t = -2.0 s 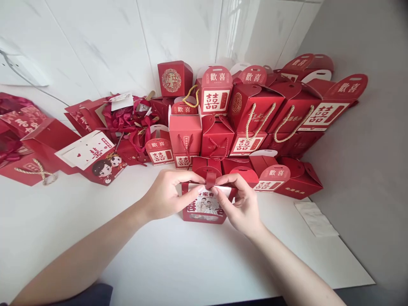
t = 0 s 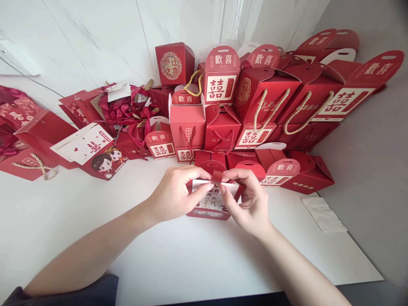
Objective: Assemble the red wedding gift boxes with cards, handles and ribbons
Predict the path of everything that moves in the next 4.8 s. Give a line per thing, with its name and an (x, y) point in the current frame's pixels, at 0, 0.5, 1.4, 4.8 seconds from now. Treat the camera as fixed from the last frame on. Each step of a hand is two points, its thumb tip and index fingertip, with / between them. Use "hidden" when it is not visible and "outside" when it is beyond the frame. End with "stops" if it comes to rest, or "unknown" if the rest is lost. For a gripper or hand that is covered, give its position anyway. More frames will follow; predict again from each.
red gift box with wedding card and strap handle: (210, 201) (210, 202) (217, 212) hidden
right hand: (223, 189)/(226, 178) (220, 186)/(222, 179) (221, 186)/(225, 180) (216, 206)/(212, 200)

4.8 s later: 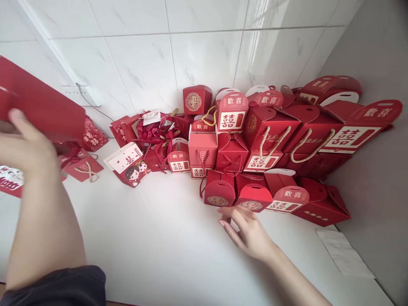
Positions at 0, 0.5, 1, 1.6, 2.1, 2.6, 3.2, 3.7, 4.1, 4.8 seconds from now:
plain red gift box with window: hidden (161, 191) (176, 185) (176, 185) (176, 185) (176, 185) (183, 189) (184, 203) (189, 208) (190, 207)
white folded wedding couple card: (152, 117) (152, 117) (159, 118) (169, 119) (208, 176) (208, 169) (237, 214) (204, 235) hidden hidden
right hand: (224, 222)/(221, 215) (216, 218)/(212, 214) (204, 208)/(202, 210) (227, 177)/(226, 173) (226, 186)/(221, 161) (229, 178)/(228, 156) (231, 202)/(230, 199) (217, 228)/(189, 205) (232, 256)/(197, 235) (227, 249)/(195, 226)

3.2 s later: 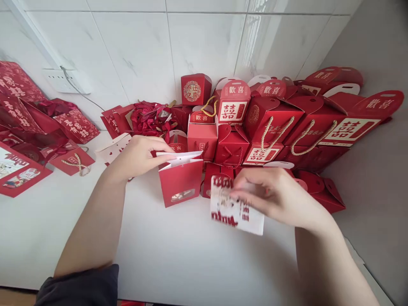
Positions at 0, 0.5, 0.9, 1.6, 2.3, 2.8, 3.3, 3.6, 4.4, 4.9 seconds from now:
plain red gift box with window: (181, 180) (182, 195) (187, 200) (189, 199) (214, 205) (222, 199) (225, 201) (225, 204) (227, 207) (227, 210)
white folded wedding couple card: (236, 206) (201, 226) hidden hidden (235, 235) (247, 208) (240, 203) (289, 212) (246, 190) (225, 202)
left hand: (175, 157)/(176, 160) (178, 182)/(178, 189) (177, 189)/(184, 192) unknown
right hand: (234, 192)/(232, 190) (217, 220)/(188, 197) (233, 247)/(196, 228) (227, 240)/(194, 219) (245, 228)/(216, 210) (254, 195)/(246, 177) (252, 192)/(257, 194) (283, 190)/(274, 186) (238, 173)/(233, 168) (224, 198)/(235, 203)

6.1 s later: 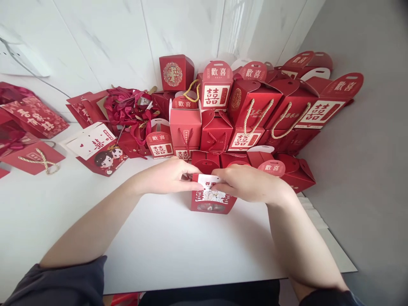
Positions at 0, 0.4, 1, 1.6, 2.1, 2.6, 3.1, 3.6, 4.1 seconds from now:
plain red gift box with window: (212, 196) (206, 196) (203, 193) (199, 193) (199, 191) stops
white folded wedding couple card: (212, 190) (205, 188) (202, 187) (198, 187) stops
left hand: (204, 186)/(203, 185) (202, 170)/(202, 174) (199, 172)/(201, 172) (158, 133)/(161, 124) (130, 108)/(125, 113) (118, 125)/(119, 122) (126, 128)/(124, 128) (99, 107)/(98, 104) (98, 90)/(94, 85)
right hand: (215, 185)/(227, 189) (217, 184)/(229, 187) (219, 183)/(237, 192) (212, 176)/(229, 189) (211, 175)/(230, 186) (212, 176)/(231, 185) stops

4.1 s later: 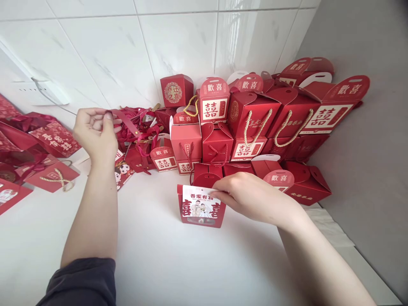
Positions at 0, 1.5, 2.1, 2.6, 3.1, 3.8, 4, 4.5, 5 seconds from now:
right hand: (216, 193)/(233, 203) (214, 189)/(224, 202) (216, 191)/(226, 203) (215, 190)/(228, 202) (215, 189)/(230, 200) (215, 189)/(230, 199) (215, 190)/(229, 201) (218, 187)/(230, 197) (210, 178)/(207, 178)

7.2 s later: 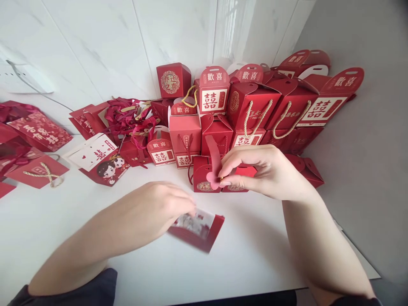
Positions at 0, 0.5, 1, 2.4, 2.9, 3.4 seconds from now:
red strap handle: (214, 160) (211, 156) (214, 145) (192, 156) (194, 155) (198, 156)
small gold fastener: hidden hidden hidden (202, 165) (206, 164) (217, 167)
right hand: (225, 186)/(222, 182) (221, 177)/(219, 176) (215, 165)/(214, 164) (205, 167)/(202, 166) (210, 166)/(204, 164) (221, 173)/(219, 170)

